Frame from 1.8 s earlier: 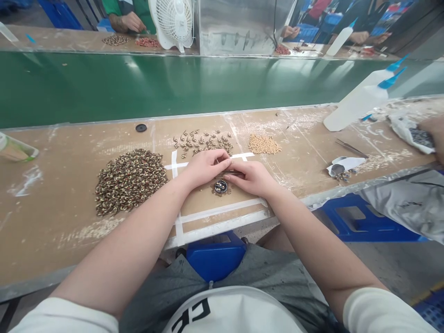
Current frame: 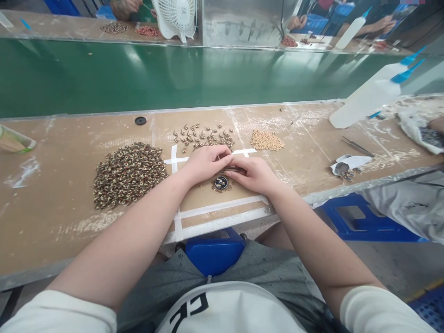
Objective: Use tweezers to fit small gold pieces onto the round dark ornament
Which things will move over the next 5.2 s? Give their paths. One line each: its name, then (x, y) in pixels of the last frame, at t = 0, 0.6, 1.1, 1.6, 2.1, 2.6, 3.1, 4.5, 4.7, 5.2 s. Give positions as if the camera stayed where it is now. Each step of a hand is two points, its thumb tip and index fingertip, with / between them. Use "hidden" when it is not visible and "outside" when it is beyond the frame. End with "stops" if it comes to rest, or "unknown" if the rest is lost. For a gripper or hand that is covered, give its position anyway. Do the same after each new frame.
metal tweezers: (236, 169) (236, 170) (242, 161) (243, 163) (237, 160) (235, 160) (236, 166) (240, 164) (242, 159) (240, 156)
left hand: (232, 157)/(229, 163) (230, 155)/(228, 161) (231, 154)/(224, 162) (231, 152)/(212, 164) (230, 147)/(206, 160) (227, 146)/(210, 161) (230, 150)/(213, 163) (230, 158)/(224, 166) (229, 153)/(222, 163) (228, 149)/(215, 164)
right hand: (227, 173)/(223, 168) (227, 173)/(224, 168) (234, 162)/(229, 161) (234, 162)/(232, 166) (233, 162)/(233, 168) (232, 163)/(236, 172) (230, 168)/(234, 173) (230, 165)/(230, 168) (232, 159)/(233, 162) (234, 157)/(234, 159)

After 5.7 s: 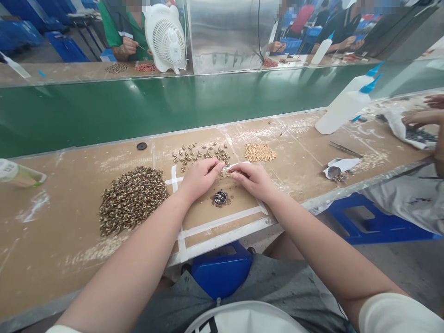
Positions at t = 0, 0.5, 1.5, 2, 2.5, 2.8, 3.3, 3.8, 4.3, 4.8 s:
metal tweezers: (235, 170) (242, 155) (276, 162) (249, 166) (231, 167) (234, 164) (233, 164) (233, 167) stops
left hand: (223, 164)/(214, 176) (201, 148)/(202, 163) (214, 162)/(216, 158) (221, 162)/(224, 171) (221, 162)/(220, 172) (217, 159)/(214, 170) (221, 160)/(214, 173) (223, 160)/(216, 176) (224, 161)/(221, 172) (223, 159)/(219, 169)
right hand: (231, 174)/(229, 173) (245, 159)/(241, 162) (282, 166)/(277, 165) (256, 171)/(248, 169) (233, 170)/(228, 168) (237, 168)/(232, 165) (238, 169)/(232, 166) (237, 170)/(231, 169) stops

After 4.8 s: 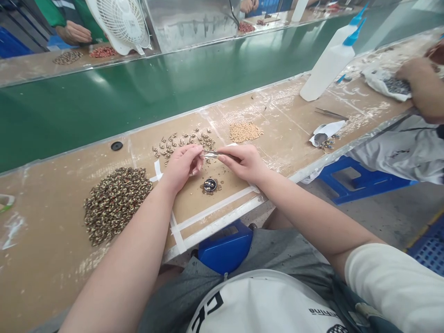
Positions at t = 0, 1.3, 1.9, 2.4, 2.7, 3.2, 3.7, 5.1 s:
metal tweezers: (217, 154) (218, 156) (217, 156) (216, 150) (214, 151) (216, 152) (216, 150) (206, 143)
left hand: (203, 147)/(202, 158) (205, 147)/(204, 160) (206, 149)/(204, 162) (189, 142)/(192, 156) (200, 144)/(202, 156) (203, 145)/(204, 156) (203, 145)/(206, 155) unknown
right hand: (219, 159)/(215, 156) (216, 158)/(213, 156) (216, 160)/(212, 158) (220, 154)/(216, 154) (216, 156)/(214, 154) (217, 155)/(215, 153) (219, 153)/(216, 152) (207, 147)/(207, 140)

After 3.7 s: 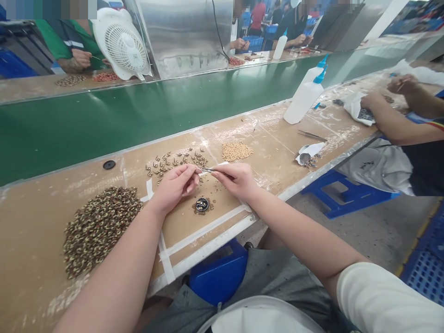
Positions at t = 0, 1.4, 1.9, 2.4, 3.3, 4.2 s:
metal tweezers: (209, 170) (200, 162) (199, 161) (198, 159) (199, 162) (205, 170)
right hand: (212, 174)/(210, 172) (201, 166)/(201, 160) unknown

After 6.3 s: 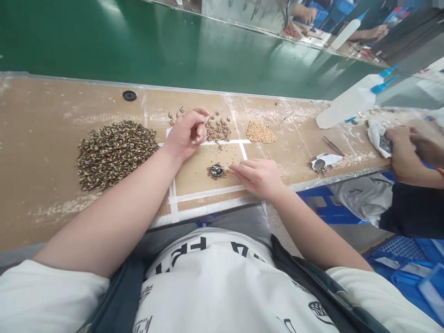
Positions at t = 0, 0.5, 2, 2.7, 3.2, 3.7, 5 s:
metal tweezers: (231, 169) (232, 168) (242, 137) (236, 120) (241, 119) (239, 124) (240, 154)
left hand: (209, 116)/(204, 115) (211, 115)/(212, 117) (216, 116)/(212, 129) (230, 143)/(223, 136) (232, 140)/(228, 139) (230, 139)/(225, 141) (218, 121)/(216, 118)
right hand: (233, 170)/(233, 171) (235, 170)/(233, 171) (247, 139)/(239, 144) (234, 120)/(232, 127) (240, 116)/(237, 125) (238, 121)/(234, 129) (243, 154)/(236, 156)

